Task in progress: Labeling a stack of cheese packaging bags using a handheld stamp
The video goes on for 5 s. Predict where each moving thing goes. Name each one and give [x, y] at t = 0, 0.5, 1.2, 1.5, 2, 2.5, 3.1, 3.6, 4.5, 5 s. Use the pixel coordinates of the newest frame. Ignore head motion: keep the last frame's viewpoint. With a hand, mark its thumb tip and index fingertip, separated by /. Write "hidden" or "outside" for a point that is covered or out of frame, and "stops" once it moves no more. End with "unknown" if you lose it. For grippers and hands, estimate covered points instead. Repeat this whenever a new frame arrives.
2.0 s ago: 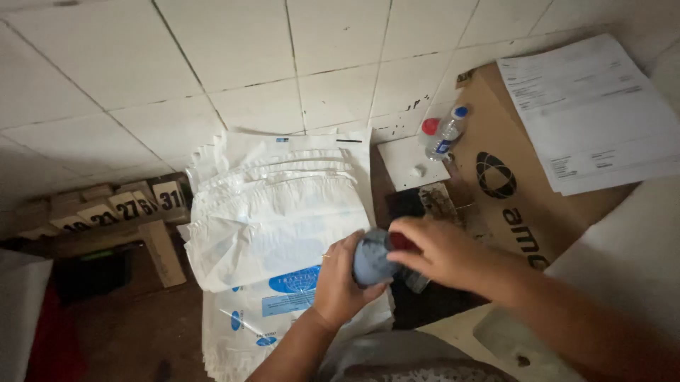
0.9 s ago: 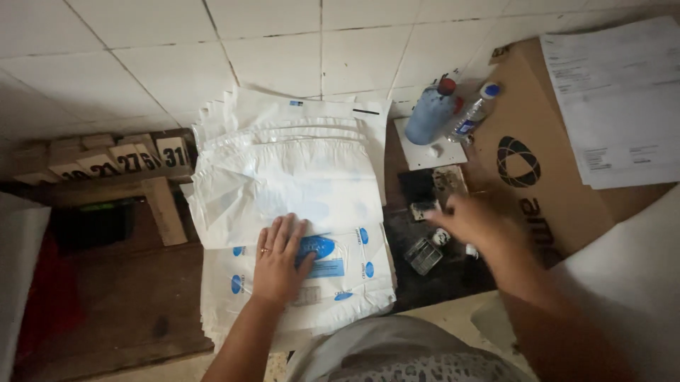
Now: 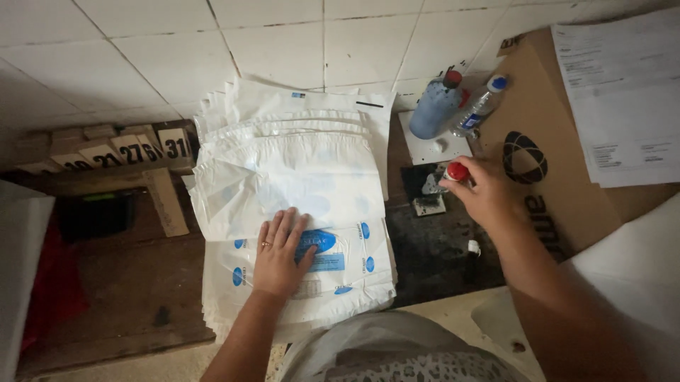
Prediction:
metal date stamp with red knob: [442, 179] [432, 179] [424, 203] [351, 239] [341, 253] [316, 271] [332, 257] [388, 275] [365, 290] [324, 254]
left hand: [315, 249]/[307, 216] [314, 249]/[307, 216] [312, 255]/[315, 231] [342, 286]/[341, 261] [326, 292]/[319, 248] [326, 296]/[318, 247] [328, 296]/[315, 246] [301, 329]/[298, 291] [293, 283]/[287, 278] [293, 264]/[287, 258]
right hand: [443, 187]/[456, 164] [429, 184]/[442, 165] [439, 190]/[446, 182] [372, 222]/[357, 226] [350, 253]/[365, 227] [322, 281]/[328, 256] [345, 265]/[363, 238] [412, 281]/[431, 255] [376, 305]/[385, 276] [329, 260]/[337, 235]

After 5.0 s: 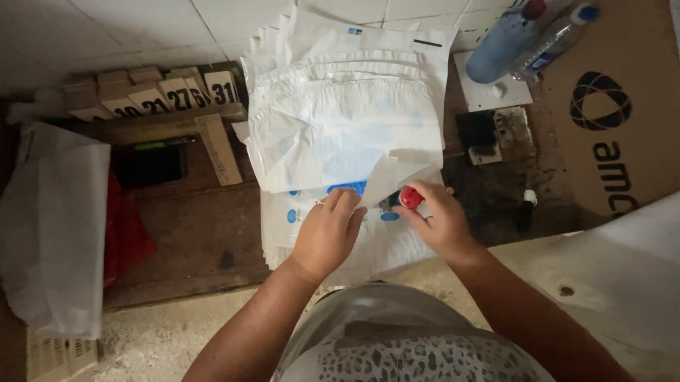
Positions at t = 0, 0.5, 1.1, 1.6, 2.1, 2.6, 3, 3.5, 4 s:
metal date stamp with red knob: [402, 199] [433, 197] [432, 195] [470, 207] [402, 196] [448, 185] [447, 232] [401, 189] [459, 190]
left hand: [361, 211]/[355, 205] [360, 215]/[353, 209] [361, 239]/[363, 229] [361, 219]/[359, 215] [354, 207]/[352, 200] [364, 233]/[366, 223] [361, 216]/[357, 215] [366, 228]/[371, 217] [361, 223]/[360, 220]
right hand: [395, 208]/[406, 182] [452, 180]/[448, 172] [451, 171]/[428, 168] [500, 188]/[474, 183] [395, 205]/[406, 181] [456, 188]/[473, 168] [453, 246]/[467, 215] [392, 195]/[401, 174] [467, 193]/[482, 170]

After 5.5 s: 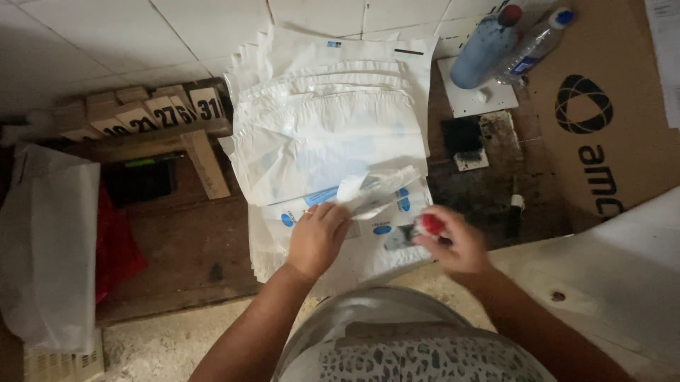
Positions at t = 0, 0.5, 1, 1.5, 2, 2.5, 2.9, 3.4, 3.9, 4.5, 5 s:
metal date stamp with red knob: [415, 231] [406, 192] [422, 203] [416, 203] [449, 205] [389, 206] [444, 197] [413, 241] [423, 201] [423, 268] [412, 271]
left hand: [347, 221]/[345, 220] [343, 242]/[354, 239] [351, 245]/[360, 239] [360, 261]/[364, 236] [354, 236]/[353, 232] [361, 247]/[359, 228] [356, 259]/[356, 247] [351, 233]/[349, 230] [349, 237]/[349, 232] [352, 234]/[350, 231] [352, 272]/[362, 260]
right hand: [412, 246]/[422, 215] [406, 195]/[417, 171] [435, 198]/[442, 184] [426, 200]/[436, 182] [467, 203]/[478, 185] [383, 215]/[390, 191] [456, 196]/[469, 177] [407, 257]/[421, 231] [428, 201]/[440, 179] [399, 247]/[386, 240] [384, 252]/[378, 251]

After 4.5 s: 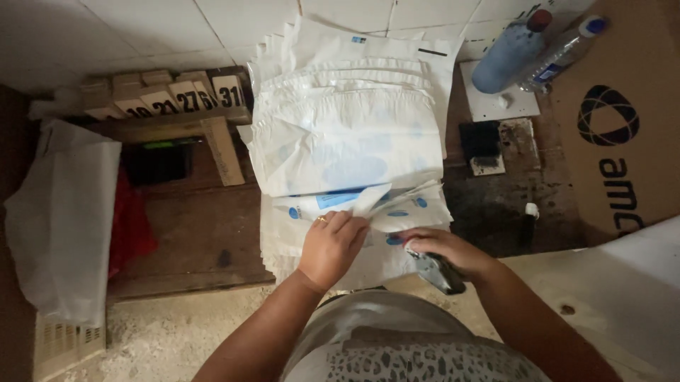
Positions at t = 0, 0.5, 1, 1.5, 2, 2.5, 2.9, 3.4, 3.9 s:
metal date stamp with red knob: [433, 267] [422, 270] [426, 275] [439, 189] [516, 133] [499, 139] [508, 135] [493, 207] [403, 220]
left hand: [365, 228]/[363, 225] [363, 265]/[374, 255] [375, 287]/[394, 276] [352, 209]/[355, 170] [346, 207]/[356, 196] [348, 247]/[353, 232] [347, 277]/[362, 243] [355, 240]/[355, 240] [351, 208]/[351, 204]
right hand: [411, 244]/[398, 237] [395, 249]/[389, 247] [390, 251]/[380, 231] [429, 168]/[431, 144] [512, 141]/[532, 117] [500, 141]/[510, 125] [524, 135]/[539, 113] [514, 209]/[519, 185] [400, 231]/[410, 204]

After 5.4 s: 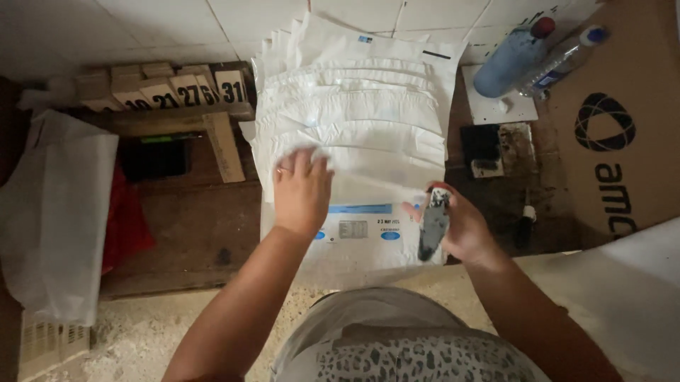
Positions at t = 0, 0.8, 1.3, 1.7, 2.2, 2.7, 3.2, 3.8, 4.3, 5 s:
metal date stamp with red knob: [435, 220] [408, 230] [439, 194] [427, 251] [410, 207] [434, 259] [406, 209] [459, 234] [400, 237] [428, 208]
left hand: [328, 174]/[324, 160] [339, 180]/[338, 173] [344, 246]/[345, 239] [342, 229]/[345, 225] [346, 270]/[356, 250] [351, 228]/[347, 228] [351, 266]/[356, 253] [360, 251]/[364, 242] [358, 198]/[359, 190] [330, 212]/[332, 179]
right hand: [451, 197]/[428, 186] [403, 241]/[411, 215] [454, 195]/[466, 172] [432, 261]/[444, 230] [411, 214]/[423, 186] [438, 272]/[456, 242] [407, 214]/[416, 188] [475, 241]/[487, 216] [396, 249]/[405, 224] [443, 199]/[450, 181]

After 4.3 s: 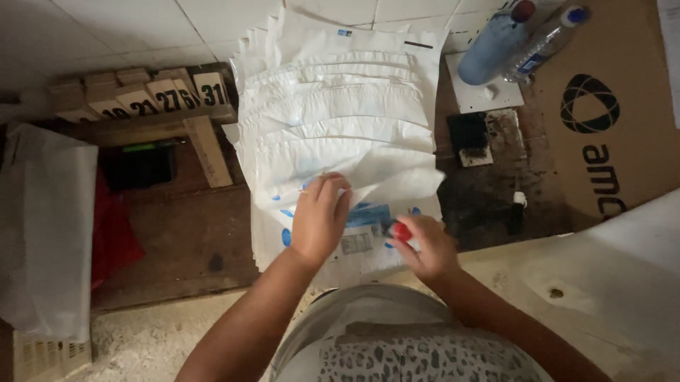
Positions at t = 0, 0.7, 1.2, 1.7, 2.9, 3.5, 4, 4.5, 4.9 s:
metal date stamp with red knob: [393, 230] [420, 200] [429, 205] [403, 237] [388, 238] [474, 181] [505, 134] [490, 137] [481, 191]
left hand: [349, 193]/[349, 185] [322, 208]/[322, 175] [336, 261]/[346, 242] [318, 190]/[320, 185] [336, 190]/[329, 174] [322, 291]/[333, 269] [325, 266]/[323, 265] [314, 259]/[316, 255] [292, 176]/[278, 184]
right hand: [391, 242]/[398, 217] [435, 189]/[441, 171] [452, 191]/[452, 178] [399, 250]/[407, 224] [383, 249]/[391, 227] [483, 184]/[506, 161] [507, 136]/[523, 114] [487, 135]/[504, 116] [505, 187]/[515, 162]

